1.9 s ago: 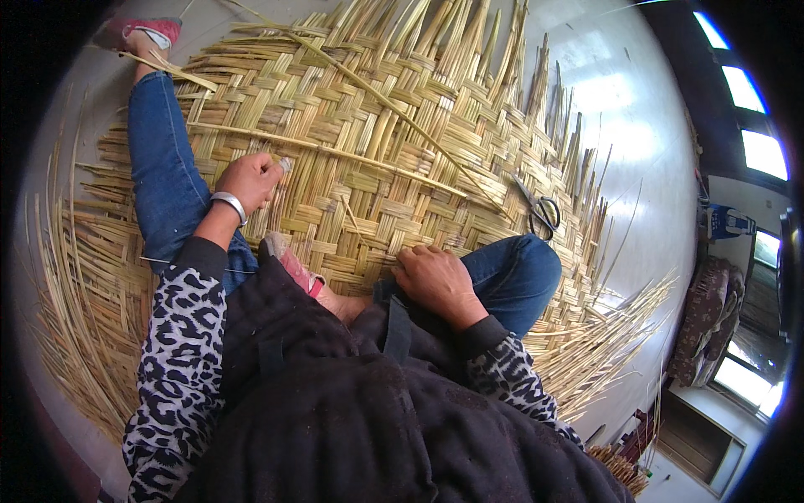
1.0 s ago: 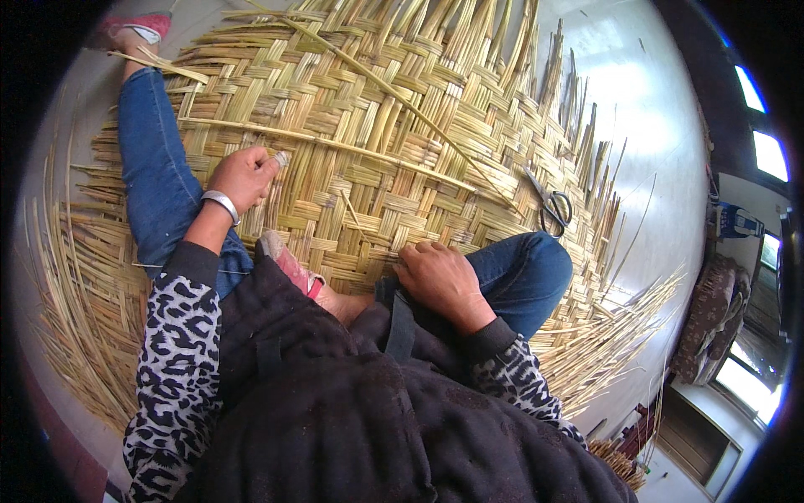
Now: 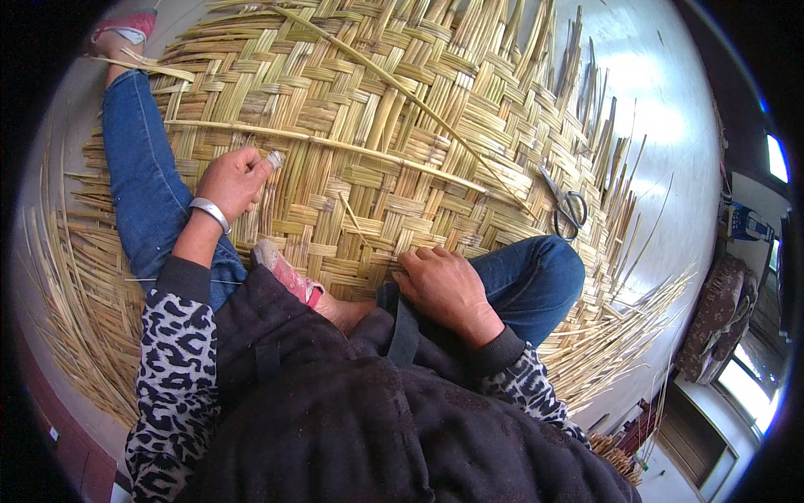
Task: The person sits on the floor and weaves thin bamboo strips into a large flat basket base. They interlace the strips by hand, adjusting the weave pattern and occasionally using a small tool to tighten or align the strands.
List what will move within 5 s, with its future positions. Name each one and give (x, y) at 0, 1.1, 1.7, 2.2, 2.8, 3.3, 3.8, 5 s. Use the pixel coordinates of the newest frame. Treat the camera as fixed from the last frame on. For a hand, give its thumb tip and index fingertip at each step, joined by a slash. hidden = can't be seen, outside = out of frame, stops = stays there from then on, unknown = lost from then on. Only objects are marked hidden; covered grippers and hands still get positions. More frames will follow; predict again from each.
right hand: (399, 277)/(413, 269) (397, 281)/(410, 270) (392, 286)/(405, 276) (394, 286)/(403, 274) (392, 287)/(404, 279) (391, 288)/(404, 278) (393, 293)/(401, 280) (392, 300)/(398, 284)

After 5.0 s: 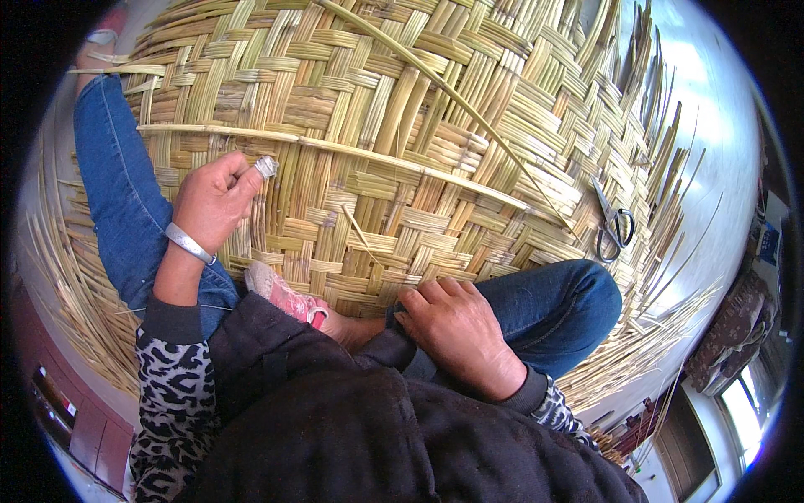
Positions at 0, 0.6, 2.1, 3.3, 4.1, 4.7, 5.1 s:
left hand: (261, 172)/(248, 192) (258, 172)/(248, 192) (251, 175)/(242, 195) (252, 174)/(237, 196) (250, 179)/(240, 198) (250, 180)/(239, 198) (243, 177)/(233, 199)
right hand: (404, 320)/(412, 302) (405, 322)/(412, 304) (409, 326)/(409, 302) (411, 327)/(410, 302) (412, 329)/(411, 301) (413, 327)/(412, 302) (419, 326)/(416, 298)

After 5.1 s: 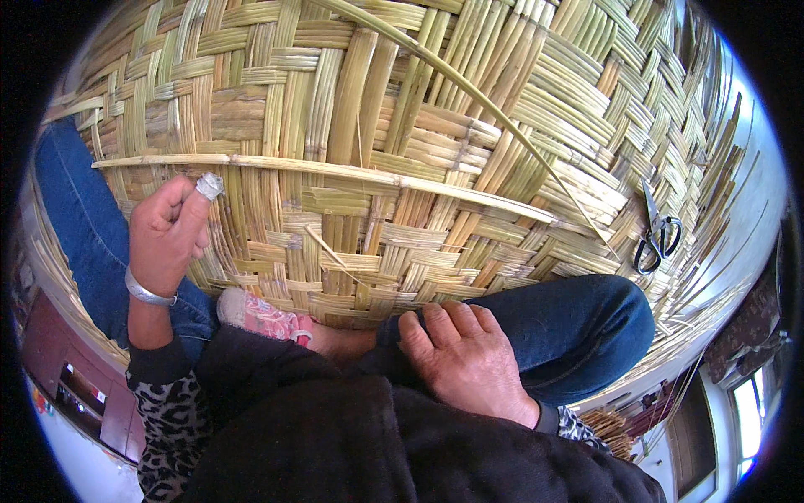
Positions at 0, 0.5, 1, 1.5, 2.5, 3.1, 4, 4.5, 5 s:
left hand: (205, 191)/(199, 218) (214, 185)/(206, 211) (220, 177)/(216, 201) (233, 166)/(223, 195) (246, 153)/(239, 166) (245, 155)/(237, 169) (239, 167)/(229, 187) (232, 170)/(222, 196) (231, 171)/(220, 198)
right hand: (414, 347)/(410, 317) (406, 345)/(407, 323) (405, 338)/(412, 325) (409, 319)/(418, 310) (410, 290)/(427, 273) (407, 294)/(427, 280) (406, 301)/(424, 289) (403, 313)/(413, 293) (401, 313)/(413, 295)

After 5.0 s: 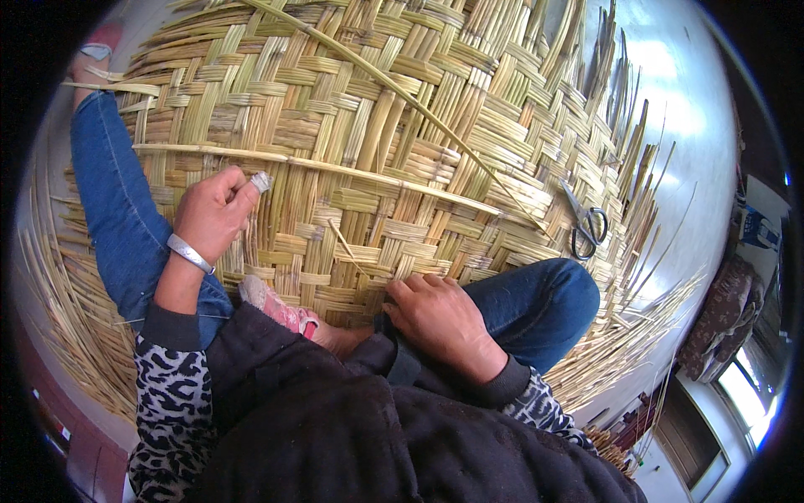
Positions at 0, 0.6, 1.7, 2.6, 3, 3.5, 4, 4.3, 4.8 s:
left hand: (260, 183)/(244, 205) (252, 186)/(239, 207) (246, 191)/(236, 210) (243, 193)/(231, 214) (242, 193)/(230, 214) stops
right hand: (391, 309)/(399, 294) (389, 314)/(395, 306) (394, 326)/(390, 308) (396, 325)/(393, 303) stops

